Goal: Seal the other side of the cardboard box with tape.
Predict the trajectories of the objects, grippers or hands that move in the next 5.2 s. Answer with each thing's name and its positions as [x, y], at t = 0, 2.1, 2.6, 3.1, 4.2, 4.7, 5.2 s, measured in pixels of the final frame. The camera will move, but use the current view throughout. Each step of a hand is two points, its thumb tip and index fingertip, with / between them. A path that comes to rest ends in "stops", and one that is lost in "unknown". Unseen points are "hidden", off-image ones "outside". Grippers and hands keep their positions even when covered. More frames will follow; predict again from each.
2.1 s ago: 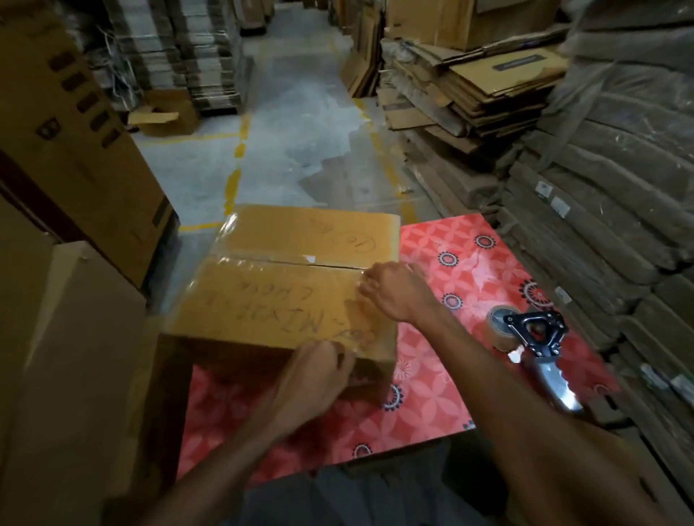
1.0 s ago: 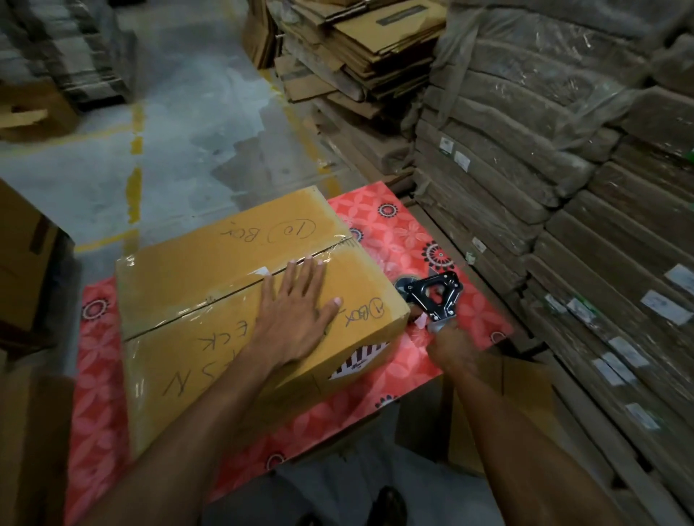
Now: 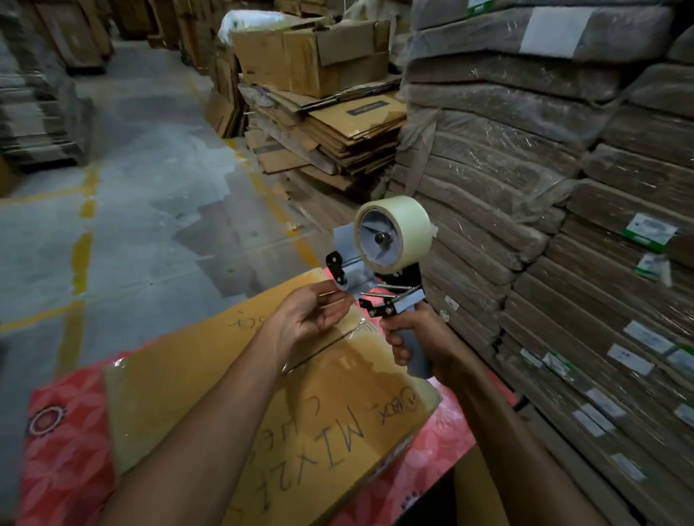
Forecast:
cardboard box with handwriting: [282, 407] hidden [289, 412] [304, 408] [283, 440] stops
handheld tape dispenser: [385, 269] [357, 286] [408, 335] [418, 341] [476, 416] [481, 441] [482, 452]
right hand: [381, 328]/[383, 327] [377, 328]/[372, 332] [424, 415]/[424, 411] [440, 423]/[447, 429] [523, 519]/outside [511, 514]/outside outside

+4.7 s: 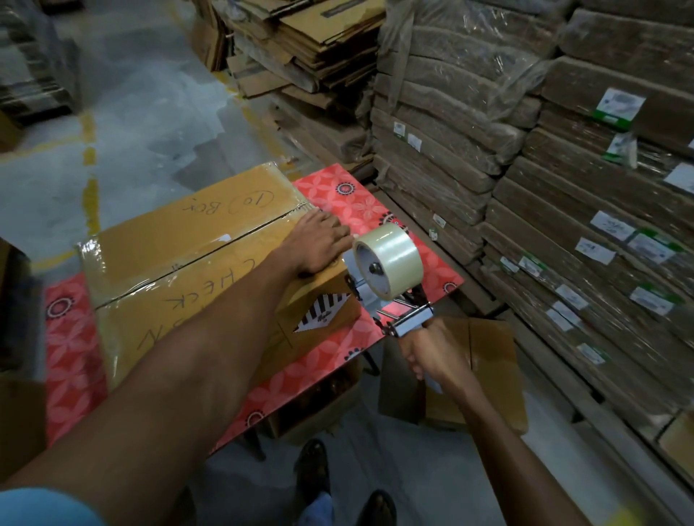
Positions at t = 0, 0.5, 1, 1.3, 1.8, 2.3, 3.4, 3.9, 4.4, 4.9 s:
cardboard box with handwriting: [217, 284] [216, 283] [218, 278] [214, 280] [228, 279] [232, 281] [216, 280] [216, 283] [212, 288] [222, 282]
handheld tape dispenser: [390, 287] [394, 298] [443, 255] [393, 251] [386, 258] stops
left hand: [352, 238]/[345, 236] [354, 241]/[352, 249] [364, 266]/[357, 253] [364, 268]/[362, 249] [284, 174]/[276, 162] [270, 162]/[276, 170] [284, 193]/[286, 174] [312, 232]/[312, 209] [288, 248]/[273, 224] [174, 293]/[163, 265]
right hand: [403, 334]/[405, 345] [379, 358]/[382, 356] [410, 298]/[412, 299] [386, 294]/[399, 290] [321, 193]/[319, 185] [265, 181]/[273, 166] [309, 242]/[315, 216] [315, 252]/[319, 222] [309, 271]/[304, 248] [187, 285]/[184, 260]

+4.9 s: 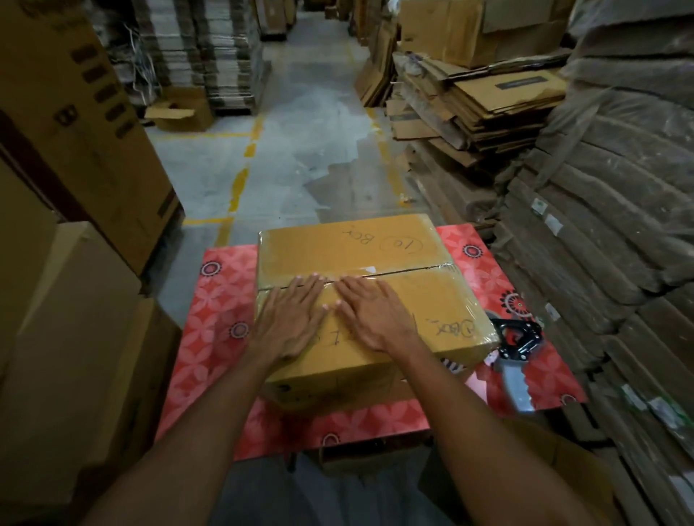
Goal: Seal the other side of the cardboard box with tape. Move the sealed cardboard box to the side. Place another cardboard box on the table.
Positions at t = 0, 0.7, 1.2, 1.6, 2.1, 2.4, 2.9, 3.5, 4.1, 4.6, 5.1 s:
cardboard box with handwriting: [363, 309] [371, 320] [353, 323] [353, 323] [104, 169] outside hidden outside hidden hidden hidden
plain cardboard box with stain: [548, 466] [548, 466] [548, 466] [548, 466] [548, 466] [548, 466] [548, 466] [548, 466] [548, 466] [548, 466] [570, 501]
left hand: [325, 304]/[321, 276] [283, 324]/[252, 302] [291, 388]/[240, 371] [288, 366]/[242, 352] outside unknown
right hand: [338, 302]/[338, 278] [466, 340]/[503, 334] [429, 324]/[436, 303] [428, 352]/[453, 334] [280, 166]/[299, 164] outside unknown

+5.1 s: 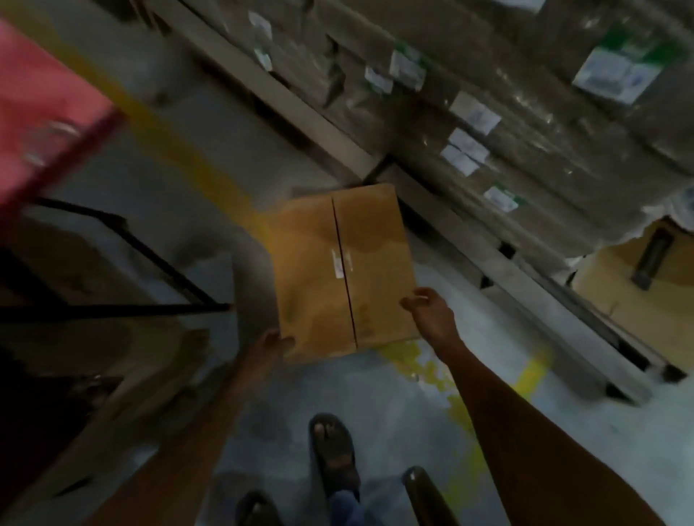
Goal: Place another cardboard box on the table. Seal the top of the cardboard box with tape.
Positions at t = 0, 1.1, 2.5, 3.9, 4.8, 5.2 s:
plain cardboard box with stain: [342, 271] outside hidden hidden outside outside

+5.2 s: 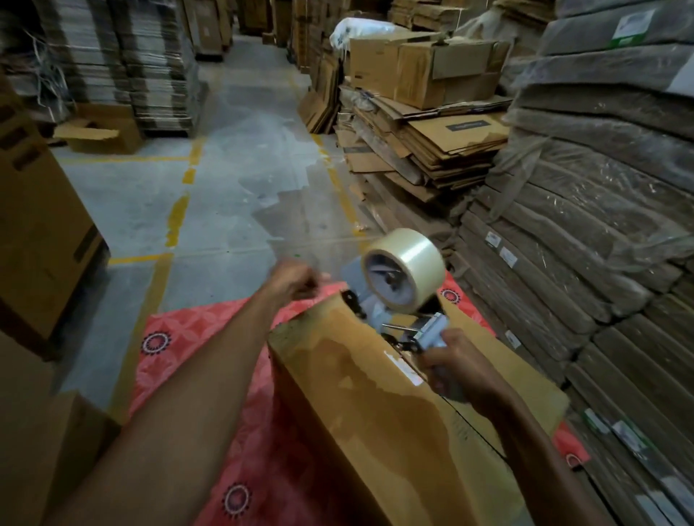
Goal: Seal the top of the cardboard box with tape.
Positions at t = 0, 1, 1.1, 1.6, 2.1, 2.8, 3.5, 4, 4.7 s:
handheld tape dispenser: [399, 298] [438, 300] [431, 298] [439, 271] [432, 274] [403, 269] [386, 288] [383, 287] [413, 308]
left hand: [313, 284]/[310, 289] [353, 285]/[333, 296] [351, 279]/[348, 304] [386, 282]/[388, 296] [381, 298]/[381, 304] [363, 296]/[368, 293] [333, 287]/[336, 284] [326, 291]/[332, 279] [338, 289]/[339, 300]
right hand: [417, 369]/[418, 361] [438, 363]/[439, 359] [433, 361]/[433, 355] [436, 338]/[440, 332] [429, 339]/[434, 336] [408, 331]/[409, 328] [402, 347]/[407, 348] [400, 349]/[404, 345] [432, 378]/[436, 375]

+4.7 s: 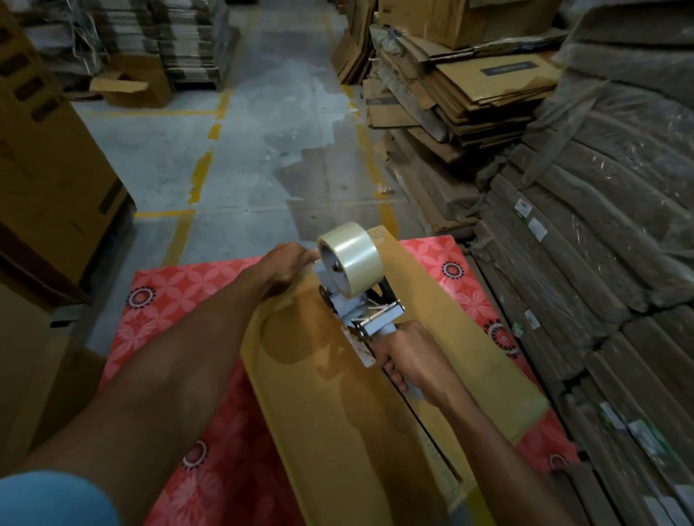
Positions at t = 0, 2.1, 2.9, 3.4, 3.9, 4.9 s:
handheld tape dispenser: [358, 284] [393, 344] [391, 345] [440, 426] [422, 414] [493, 384]
plain cardboard box with stain: [380, 385] [335, 335] [320, 318] [325, 322] [324, 332] [322, 331]
left hand: [304, 256]/[307, 268] [358, 308]/[318, 256] [364, 318]/[337, 263] [368, 296]/[341, 265] [377, 376]/[387, 329] [379, 406]/[375, 354]
right hand: [379, 363]/[384, 360] [410, 439]/[410, 454] [419, 436]/[413, 434] outside [432, 510]/[447, 511] [483, 433]/[498, 433]

